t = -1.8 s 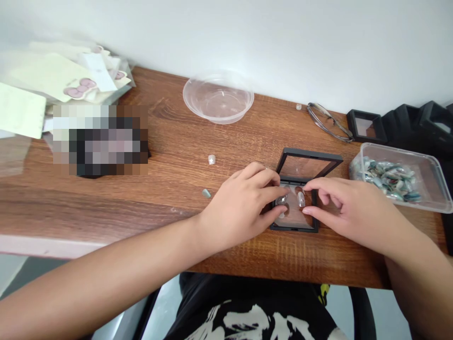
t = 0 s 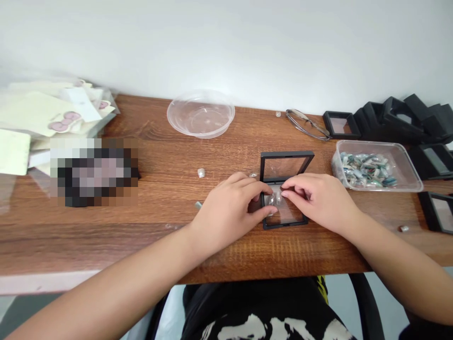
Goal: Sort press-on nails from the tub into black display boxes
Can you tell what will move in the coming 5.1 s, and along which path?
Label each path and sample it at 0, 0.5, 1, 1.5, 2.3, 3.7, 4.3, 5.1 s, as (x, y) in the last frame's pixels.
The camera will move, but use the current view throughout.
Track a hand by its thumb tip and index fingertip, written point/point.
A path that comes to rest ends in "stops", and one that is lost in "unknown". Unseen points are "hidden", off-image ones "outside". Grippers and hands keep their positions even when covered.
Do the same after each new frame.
right hand: (286, 192)/(284, 192) (283, 198)/(280, 196) (283, 198)/(277, 193) (284, 195)/(276, 197) (280, 197)/(276, 197) (342, 166)/(340, 160) (356, 155)/(356, 156) (343, 167)/(345, 170)

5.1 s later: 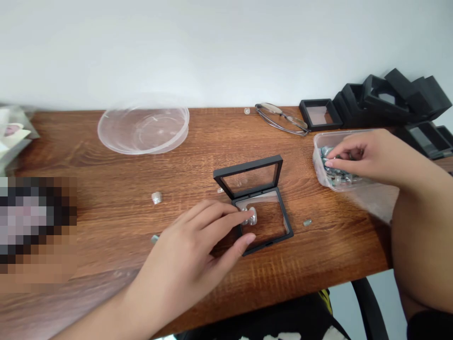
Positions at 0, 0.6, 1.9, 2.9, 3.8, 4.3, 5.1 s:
silver jeweled press-on nail: (245, 215) (244, 214) (243, 216) (244, 213) (243, 206) (244, 206) (238, 202)
gray-blue glossy press-on nail: (330, 161) (379, 158) (291, 207) (282, 209) (294, 215) (288, 214) (286, 212)
left hand: (249, 233)/(254, 216) (248, 235)/(254, 217) (243, 224)/(241, 209) (229, 212)/(248, 206) (235, 220)/(246, 219) (254, 227)/(255, 212) (257, 245)/(256, 234)
right hand: (327, 164)/(330, 167) (383, 163)/(380, 160) (294, 212)/(290, 213) (286, 215)/(285, 221) (296, 221)/(293, 220) (290, 218)/(289, 220) (288, 215)/(290, 219)

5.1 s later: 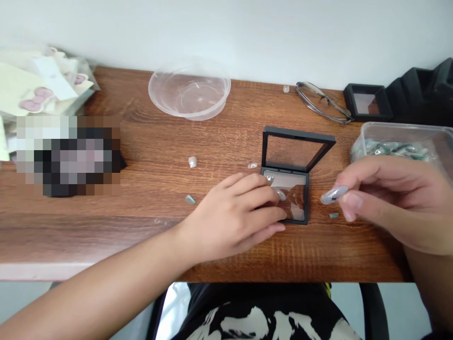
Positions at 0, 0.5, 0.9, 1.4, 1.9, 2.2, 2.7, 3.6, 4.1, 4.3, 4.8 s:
black hinged display box: (290, 175) (290, 174) (290, 174) (290, 174) (290, 174) (290, 174) (290, 174) (302, 182) (297, 193) (297, 193) (299, 187)
silver oval press-on nail: (280, 195) (280, 193) (280, 193) (281, 193) (281, 194) (282, 195) (288, 201) (300, 213) (300, 213) (300, 213) (297, 208)
gray-blue glossy press-on nail: (334, 195) (375, 186) (381, 183) (387, 175) (385, 169) (391, 170) (383, 172) (365, 179) hidden hidden hidden
left hand: (282, 225)/(283, 214) (283, 227)/(291, 217) (283, 229)/(292, 218) (283, 228)/(291, 217) (283, 226)/(291, 214) (281, 229)/(290, 222) (282, 226)/(290, 218) (300, 277)/(300, 238) (301, 289)/(303, 254) (301, 299)/(303, 253) (299, 276)/(301, 248)
right hand: (337, 198)/(339, 203) (374, 177)/(373, 193) (386, 169)/(380, 187) (371, 162)/(383, 181) (376, 155)/(382, 177) (382, 151)/(387, 183) (387, 155)/(382, 187) (370, 167)/(368, 193) (321, 214)/(330, 226) (320, 212)/(325, 224) (316, 215)/(311, 222)

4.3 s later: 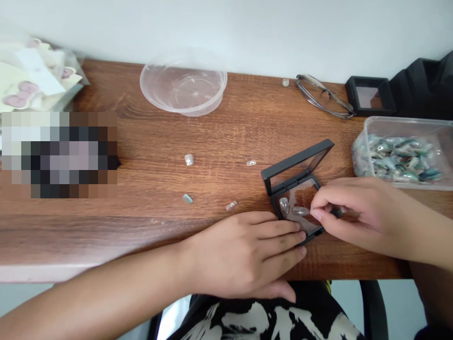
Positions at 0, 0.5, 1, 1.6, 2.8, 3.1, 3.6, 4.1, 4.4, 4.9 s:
black hinged display box: (298, 191) (300, 185) (301, 183) (301, 176) stops
silver oval press-on nail: (300, 211) (298, 206) (294, 202) (290, 187) stops
gray-blue glossy press-on nail: hidden hidden hidden hidden hidden hidden (341, 203) (334, 204) (310, 222) (295, 224)
left hand: (302, 299)/(304, 251) (300, 276)/(302, 247) (292, 251)/(299, 241) (288, 246)/(296, 233) (290, 233)/(294, 215) (288, 233)/(291, 216) (289, 234)/(297, 218) (289, 236)/(302, 219) (299, 250)/(297, 225) (292, 237)/(298, 236)
right hand: (321, 210)/(326, 223) (317, 213)/(312, 220) (313, 213)/(309, 220) (314, 204)/(315, 214) (311, 202)/(321, 216) (316, 203)/(318, 213) (344, 201)/(323, 211) (334, 200)/(328, 219) (312, 216)/(311, 235) (305, 226)/(294, 234)

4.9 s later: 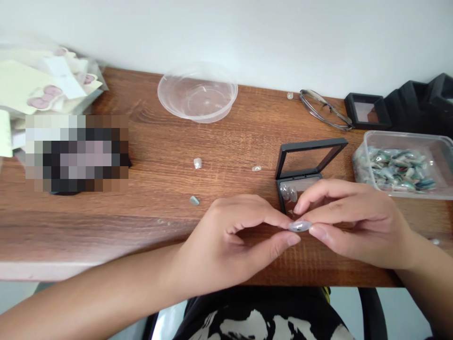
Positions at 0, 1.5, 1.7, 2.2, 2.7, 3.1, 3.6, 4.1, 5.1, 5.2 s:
gray-blue glossy press-on nail: (299, 226) (302, 234) (302, 235) (297, 239) (290, 231) (291, 231) (299, 220) (309, 216) (303, 231) (302, 232)
left hand: (297, 238)/(302, 237) (301, 247)/(301, 245) (300, 246)/(299, 245) (293, 239)/(296, 244) (295, 238)/(291, 237) (295, 239)/(288, 233) (295, 237)/(296, 225) (293, 240)/(305, 220) (291, 245)/(299, 237) (295, 245)/(294, 239)
right hand: (308, 228)/(299, 236) (312, 230)/(295, 237) (311, 229)/(297, 236) (305, 242)/(294, 235) (295, 248)/(284, 230) (287, 240)/(281, 228) (297, 228)/(290, 228) (299, 235)/(301, 242) (296, 224)/(292, 234) (296, 226)/(293, 235)

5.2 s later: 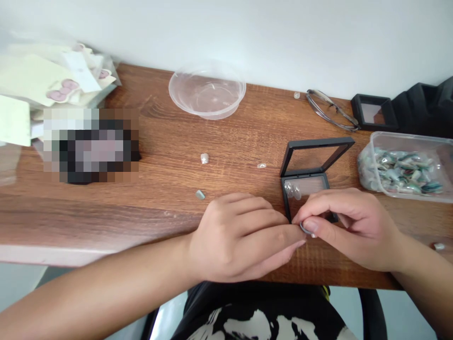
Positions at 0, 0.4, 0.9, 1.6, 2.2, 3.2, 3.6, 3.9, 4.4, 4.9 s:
gray-blue glossy press-on nail: (306, 228) (303, 225) (313, 236) (353, 180) (309, 189) (308, 186) (308, 188) (309, 194) (446, 134) hidden
left hand: (299, 241)/(299, 235) (310, 238)/(301, 223) (292, 233)/(309, 227) (295, 230)/(302, 223) (289, 229)/(291, 230) (294, 232)/(292, 225) (294, 233)/(295, 226) (294, 231)/(296, 229) stops
right hand: (301, 222)/(297, 231) (304, 220)/(297, 228) (310, 231)/(302, 227) (345, 193)/(355, 177) (313, 188)/(308, 191) (317, 188)/(311, 190) (316, 190)/(304, 187) (313, 198)/(312, 199) (450, 139)/outside (387, 187)/(391, 191)

